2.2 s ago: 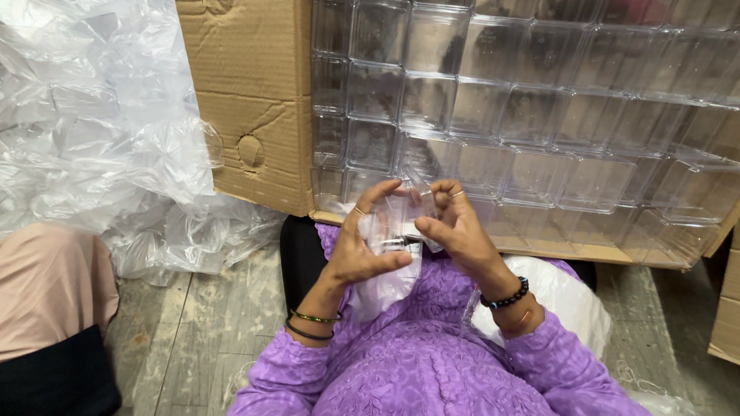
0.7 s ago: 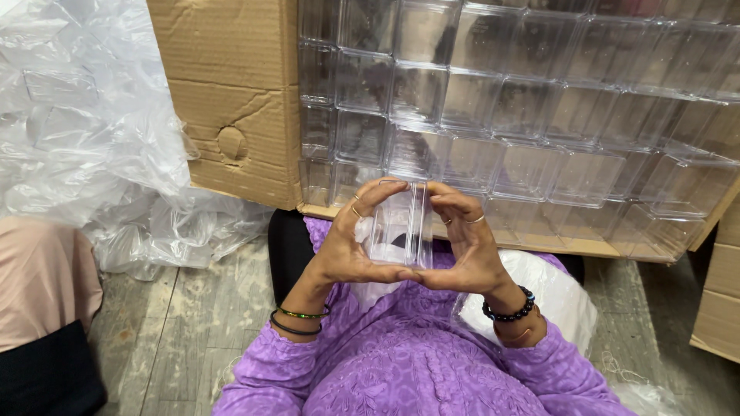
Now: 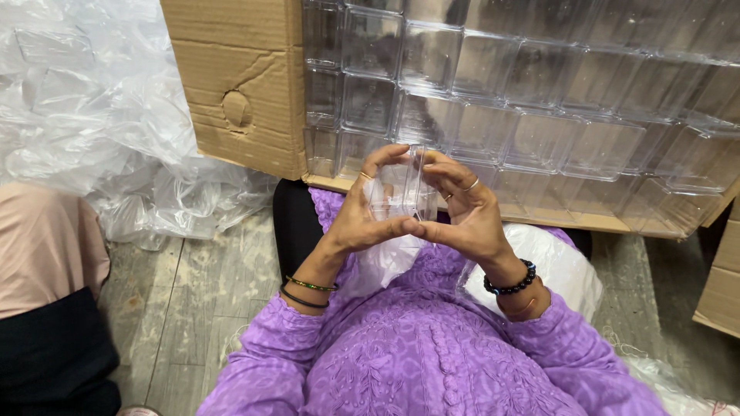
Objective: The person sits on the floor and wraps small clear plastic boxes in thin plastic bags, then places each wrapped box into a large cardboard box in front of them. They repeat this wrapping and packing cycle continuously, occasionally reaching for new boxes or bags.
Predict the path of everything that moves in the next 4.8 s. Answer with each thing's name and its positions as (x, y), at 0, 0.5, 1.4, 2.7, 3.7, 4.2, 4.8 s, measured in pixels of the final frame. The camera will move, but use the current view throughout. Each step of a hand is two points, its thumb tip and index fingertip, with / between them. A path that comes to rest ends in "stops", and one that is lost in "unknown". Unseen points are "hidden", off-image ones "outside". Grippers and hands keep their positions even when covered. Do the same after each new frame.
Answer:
clear plastic box with lid: (402, 188) (410, 214) (403, 198) (412, 207) (401, 219) (404, 225) (403, 219)
thin translucent plastic bag: (382, 245) (365, 268) (375, 263) (372, 270) (354, 263) (370, 288) (370, 287)
left hand: (412, 228)/(401, 150) (395, 176)/(418, 172) (414, 241)/(404, 157) (415, 255)/(404, 158) (388, 191)/(403, 177) (413, 269)/(393, 179) (404, 235)/(395, 179)
right hand: (418, 229)/(428, 171) (426, 257)/(416, 177) (411, 247)/(422, 190) (417, 260)/(449, 190) (415, 265)/(412, 194) (423, 268)/(423, 198) (412, 274)/(412, 196)

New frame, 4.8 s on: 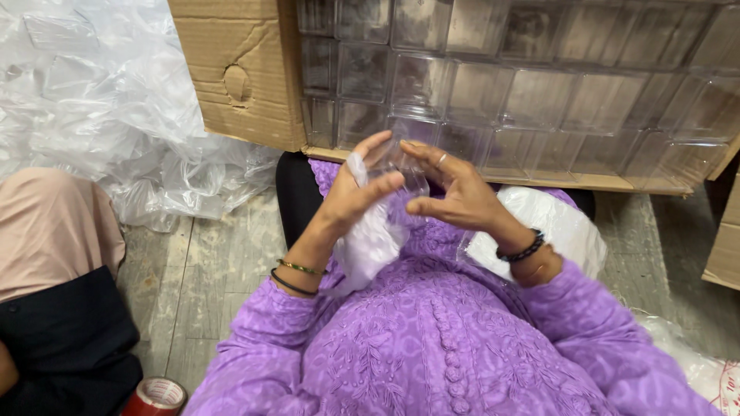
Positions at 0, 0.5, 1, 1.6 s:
clear plastic box with lid: (397, 169) (405, 182) (392, 171) (473, 2)
thin translucent plastic bag: (368, 237) (366, 247) (368, 239) (349, 231)
left hand: (397, 181)/(389, 134) (408, 217)/(392, 138) (409, 218)/(385, 128) (354, 166)/(362, 163)
right hand: (407, 220)/(403, 144) (425, 226)/(415, 153) (410, 219)/(408, 144) (464, 40)/outside

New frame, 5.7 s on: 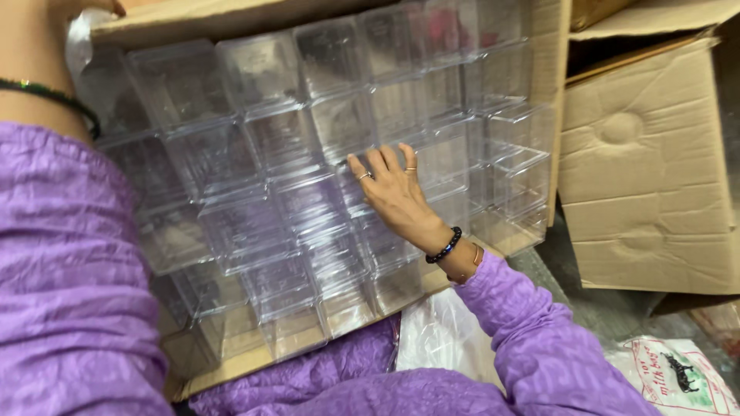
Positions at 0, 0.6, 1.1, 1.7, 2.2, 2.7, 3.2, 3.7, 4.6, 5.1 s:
thin translucent plastic bag: (81, 40) (83, 37) (85, 39) (87, 32) (202, 267) outside outside outside outside outside
clear plastic box with lid: (376, 191) (444, 43) (419, 87) (447, 96) (470, 272) outside outside outside outside outside
large cardboard box of clear containers: (330, 173) (329, 174) (316, 176) (321, 179) outside stops
left hand: (146, 18)/(110, 2) (149, 16)/outside (150, 17)/outside (148, 11)/outside unknown
right hand: (367, 189)/(355, 159) (468, 40)/(450, 46) (444, 63)/(428, 65) (460, 73)/(445, 72) (491, 303)/(465, 299) outside outside outside outside outside

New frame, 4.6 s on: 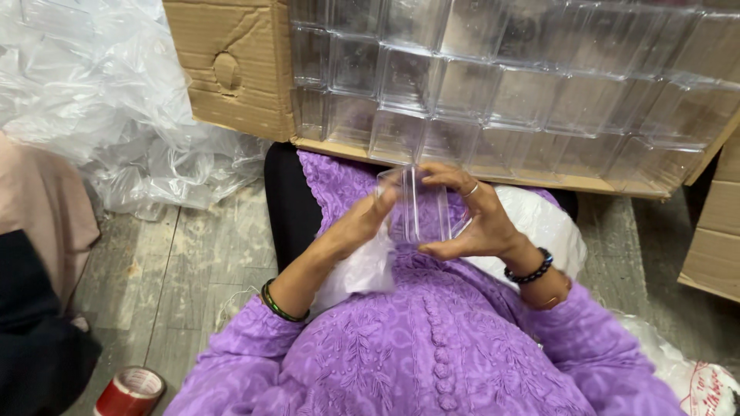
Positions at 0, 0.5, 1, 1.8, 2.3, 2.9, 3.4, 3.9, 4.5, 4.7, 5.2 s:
thin translucent plastic bag: (358, 268) (376, 253) (365, 250) (357, 243) (367, 249) (365, 252) (366, 243) (335, 144) (337, 112) (340, 113) (314, 125)
clear plastic box with lid: (414, 206) (421, 195) (418, 196) (403, 209) (407, 188) (401, 192) (391, 181) (561, 46) (629, 1) outside outside
left hand: (396, 199)/(413, 168) (410, 227)/(400, 147) (412, 249)/(406, 149) (388, 186)/(409, 168) (409, 235)/(398, 155) (401, 217)/(396, 155) (386, 183)/(380, 148) (349, 65)/(338, 51) (370, 37)/(357, 26) (372, 39)/(358, 33) (326, 53)/(324, 52)
right hand: (424, 249)/(425, 182) (418, 233)/(426, 174) (424, 250)/(444, 182) (417, 256)/(410, 183) (421, 238)/(423, 171) (410, 227)/(418, 169) (401, 236)/(405, 184) (514, 62)/(566, 35) (574, 48)/(614, 34) (588, 41)/(625, 32) (677, 48)/outside

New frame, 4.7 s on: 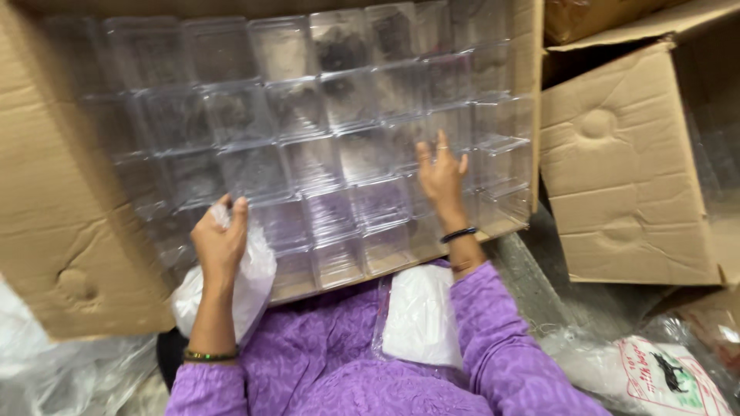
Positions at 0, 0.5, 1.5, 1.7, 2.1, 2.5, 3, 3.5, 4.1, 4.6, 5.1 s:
thin translucent plastic bag: (234, 277) (209, 304) (213, 323) (212, 329) (224, 339) (230, 346) (249, 338) (383, 217) (382, 184) (406, 169) (413, 160)
clear plastic lid: hidden hidden hidden hidden hidden hidden (487, 243) (542, 243) (537, 263) (542, 267) (536, 271)
left hand: (241, 201)/(227, 196) (197, 231)/(196, 228) (208, 251)/(206, 247) (207, 256)/(207, 256) (223, 262)/(221, 258) (228, 267)/(225, 261) (257, 258)/(258, 251) (469, 222)/(472, 217) (463, 218)/(466, 214) (462, 228)/(454, 229) (464, 221)/(459, 220)
right hand: (425, 143)/(448, 126) (488, 127)/(531, 100) (464, 237)/(498, 217) (462, 240)/(494, 221) (464, 232)/(487, 211) (479, 174)/(518, 138) (456, 253)/(493, 227) (523, 248)/(564, 227) (518, 275)/(549, 252) (525, 285)/(554, 258) (524, 286)/(550, 257)

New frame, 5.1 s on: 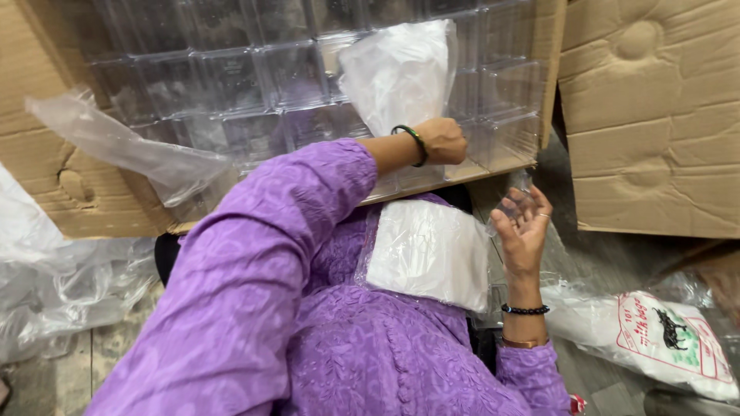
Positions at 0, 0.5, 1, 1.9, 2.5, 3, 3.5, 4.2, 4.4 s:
thin translucent plastic bag: (399, 81) (400, 73) (392, 78) (346, 126) (342, 189) (351, 216) (324, 273) (286, 292) (282, 288)
clear plastic box: (458, 153) (456, 148) (459, 155) (445, 157) (422, 195) (428, 203) (320, 221) (253, 249) (249, 253)
clear plastic lid: (512, 201) (503, 199) (491, 204) (465, 204) (472, 195) (485, 194) (365, 238) (312, 242) (310, 244)
left hand: (450, 151)/(446, 150) (453, 145)/(447, 144) (445, 148)/(439, 147) (436, 155)/(431, 159) (420, 190)/(420, 192) (419, 211)/(427, 198) (338, 233)/(316, 198) (286, 273)/(286, 197) (296, 280)/(283, 198)
right hand: (496, 216)/(531, 188) (483, 217)/(518, 187) (477, 221)/(508, 190) (446, 219)/(479, 192) (458, 210)/(488, 186) (473, 211)/(498, 182) (380, 228)/(361, 214) (305, 287)/(319, 224) (305, 287)/(316, 221)

